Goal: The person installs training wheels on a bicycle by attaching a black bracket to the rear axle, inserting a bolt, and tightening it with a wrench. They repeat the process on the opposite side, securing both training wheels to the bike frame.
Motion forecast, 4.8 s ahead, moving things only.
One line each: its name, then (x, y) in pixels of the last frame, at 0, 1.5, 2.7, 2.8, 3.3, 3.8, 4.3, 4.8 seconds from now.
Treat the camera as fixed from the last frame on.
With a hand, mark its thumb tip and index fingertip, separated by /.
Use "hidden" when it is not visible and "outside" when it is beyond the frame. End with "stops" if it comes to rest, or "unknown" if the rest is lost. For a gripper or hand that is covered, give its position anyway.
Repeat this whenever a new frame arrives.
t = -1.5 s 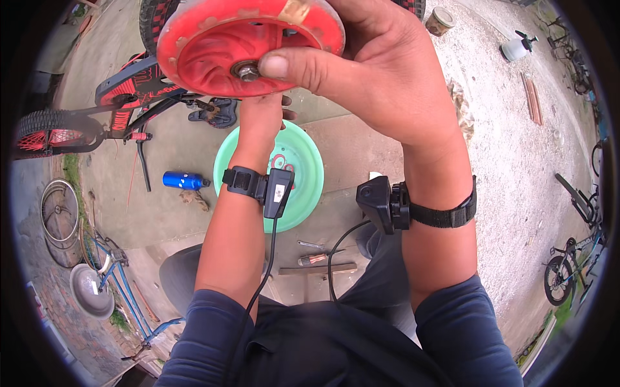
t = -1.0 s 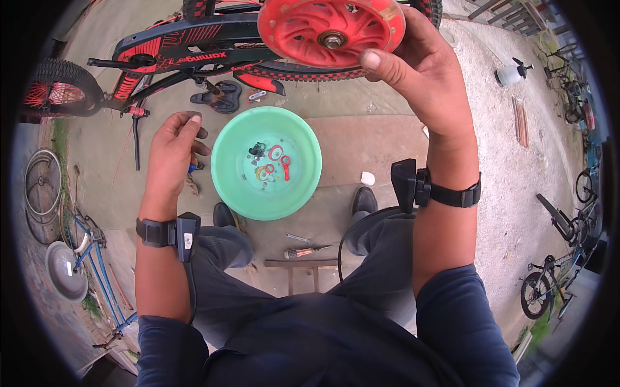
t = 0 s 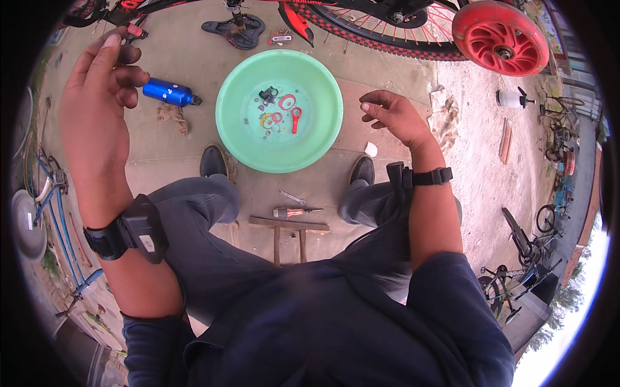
wooden folding stool with red woven seat: (289, 235) (289, 235) (289, 235) (289, 235) (289, 235) (289, 235) (294, 228) (295, 271)
small metal axle nut: hidden hidden hidden (268, 107) (276, 122) (346, 135) (351, 182) (391, 203)
left hand: (114, 42)/(129, 33) (112, 36)/(126, 25) (76, 127)/(81, 119) (76, 129)/(82, 121) (94, 108)/(98, 101) (200, 122)/(198, 110) (288, 263)/(290, 258) (299, 298)/(295, 287)
right hand: (363, 105)/(362, 103) (351, 114)/(351, 111) (275, 131)/(271, 114) (276, 128)/(271, 113) (280, 127)/(287, 124) (345, 153)/(345, 137) (354, 190)/(343, 180) (394, 212)/(386, 200)

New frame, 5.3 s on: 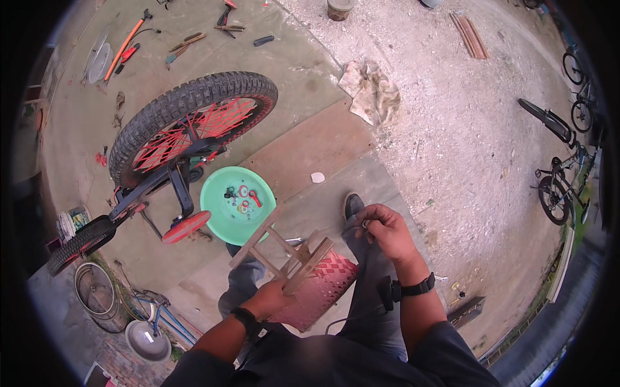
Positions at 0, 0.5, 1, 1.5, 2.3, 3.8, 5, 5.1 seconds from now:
wooden folding stool with red woven seat: (305, 276) (334, 265) (331, 294) (267, 333) (332, 313) (410, 114) (327, 10) (314, 14)
small metal axle nut: (365, 224) (477, 163) hidden hidden hidden hidden (216, 12) (215, 15)
left hand: (296, 298)/(290, 288) (331, 303)/(316, 288) (323, 326)/(306, 315) (257, 359)/(261, 358) (352, 333)/(349, 341) (479, 115)/(483, 139) (374, 17)/(382, 26) (349, 18)/(357, 25)
right hand: (369, 222)/(359, 217) (480, 164)/(470, 159) (477, 229)/(467, 221) (480, 191)/(470, 185) (408, 13)/(405, 22) outside (215, 11)/(218, 18) (215, 14)/(218, 21)

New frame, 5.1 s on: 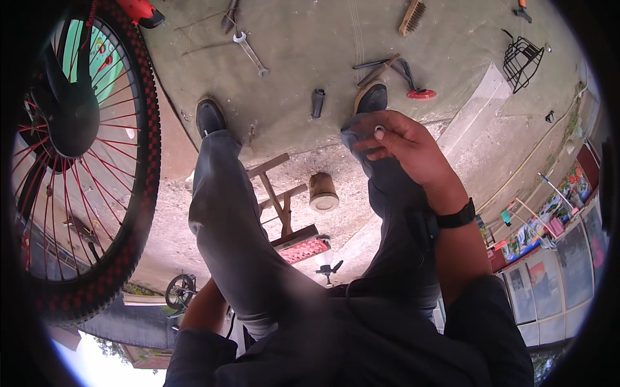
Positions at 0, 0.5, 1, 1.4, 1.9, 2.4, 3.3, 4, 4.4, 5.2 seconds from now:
wooden folding stool with red woven seat: (289, 218) (287, 194) (287, 193) (292, 173) (284, 170) (284, 170) hidden hidden hidden hidden
red training wheel with black bracket: (407, 77) (407, 77) (407, 77) (399, 72) (421, 65) (509, 30) (261, 313) (229, 385) outside hidden
small metal axle nut: (380, 129) (384, 105) (436, 67) hidden hidden hidden hidden hidden hidden hidden
left hand: (266, 247)/(262, 241) (257, 219)/(255, 214) (225, 212)/(224, 208) (203, 204)/(201, 200) (203, 195)/(202, 188) (178, 190)/(178, 182) (252, 292)/(226, 267) (231, 305)/(218, 289) (204, 305)/(194, 269) (277, 136)/(274, 102)
right hand: (378, 133)/(363, 121) (384, 110)/(371, 100) (436, 70)/(431, 67) (406, 93)/(411, 91) (430, 83)/(436, 84) (528, 78)/(539, 90) (301, 323)/(293, 344) outside/(242, 375) unknown

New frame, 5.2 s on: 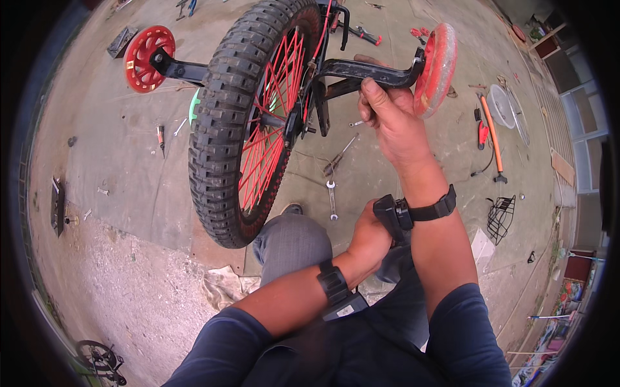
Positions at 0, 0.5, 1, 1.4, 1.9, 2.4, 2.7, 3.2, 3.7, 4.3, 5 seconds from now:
red training wheel with black bracket: (387, 74) (386, 91) (374, 92) (395, 97) (376, 95) (390, 105) (394, 119) (418, 140) (473, 204) (483, 212) (484, 204)
small metal axle nut: hidden (377, 109) (374, 113) (371, 117) (370, 116) (391, 125) hidden hidden hidden hidden hidden
left hand: (395, 212)/(394, 199) (371, 198)/(367, 184) (376, 195)/(370, 184) (382, 197)/(377, 184) (378, 197)/(375, 185) (367, 193)/(371, 187) (367, 192)/(370, 187) (356, 184)/(365, 180) (361, 187)/(373, 178) (375, 202)/(383, 179) (384, 202)/(388, 177)
right hand: (366, 81)/(355, 62) (388, 87)/(363, 74) (389, 88)/(362, 77) (388, 92)/(363, 79) (385, 91)/(360, 79) (409, 104)/(391, 104) (417, 124)/(404, 123) (448, 145)/(439, 142) (502, 186)/(475, 181) (539, 207)/(503, 198) (536, 188)/(502, 183)

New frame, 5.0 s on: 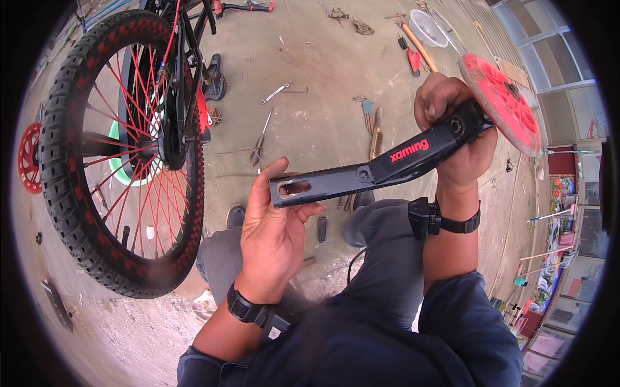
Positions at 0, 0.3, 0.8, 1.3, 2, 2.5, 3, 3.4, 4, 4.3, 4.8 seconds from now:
red training wheel with black bracket: (417, 152) (374, 120) (399, 143) (483, 53) outside outside (436, 33) (429, 37) stops
left hand: (279, 194)/(279, 159) (310, 200)/(309, 165) (402, 220)/(385, 208) (525, 109)/(516, 120) outside/(438, 5) outside/(454, 5) (455, 40)/(457, 45) (448, 41)/(450, 47) stops
right hand: (493, 106)/(439, 113) (381, 76)/(367, 91) (404, 113)/(392, 130) (506, 149)/(496, 146) (505, 60)/(499, 61) (483, 25)/(481, 28) (448, 46)/(447, 49) (428, 49)/(427, 50) stops

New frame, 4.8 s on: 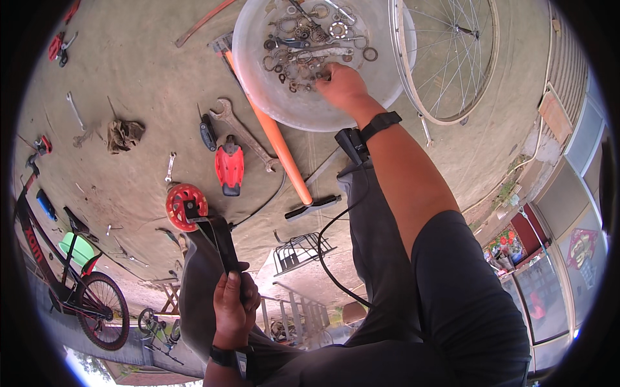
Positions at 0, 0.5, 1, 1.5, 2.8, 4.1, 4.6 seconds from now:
red training wheel with black bracket: (205, 223) (204, 223) (203, 222) (201, 222) (148, 304) outside outside
dark metal washer: (278, 68) (278, 68) (278, 68) (279, 69) outside outside outside
left hand: (232, 273)/(245, 267) (231, 273)/(244, 268) (231, 274)/(244, 268) (230, 275)/(243, 269) (184, 355)/(220, 326) outside outside
right hand: (317, 82)/(326, 75) (321, 82)/(323, 70) (283, 77)/(285, 67) (281, 75)/(286, 71) (242, 383)/(241, 376) outside outside

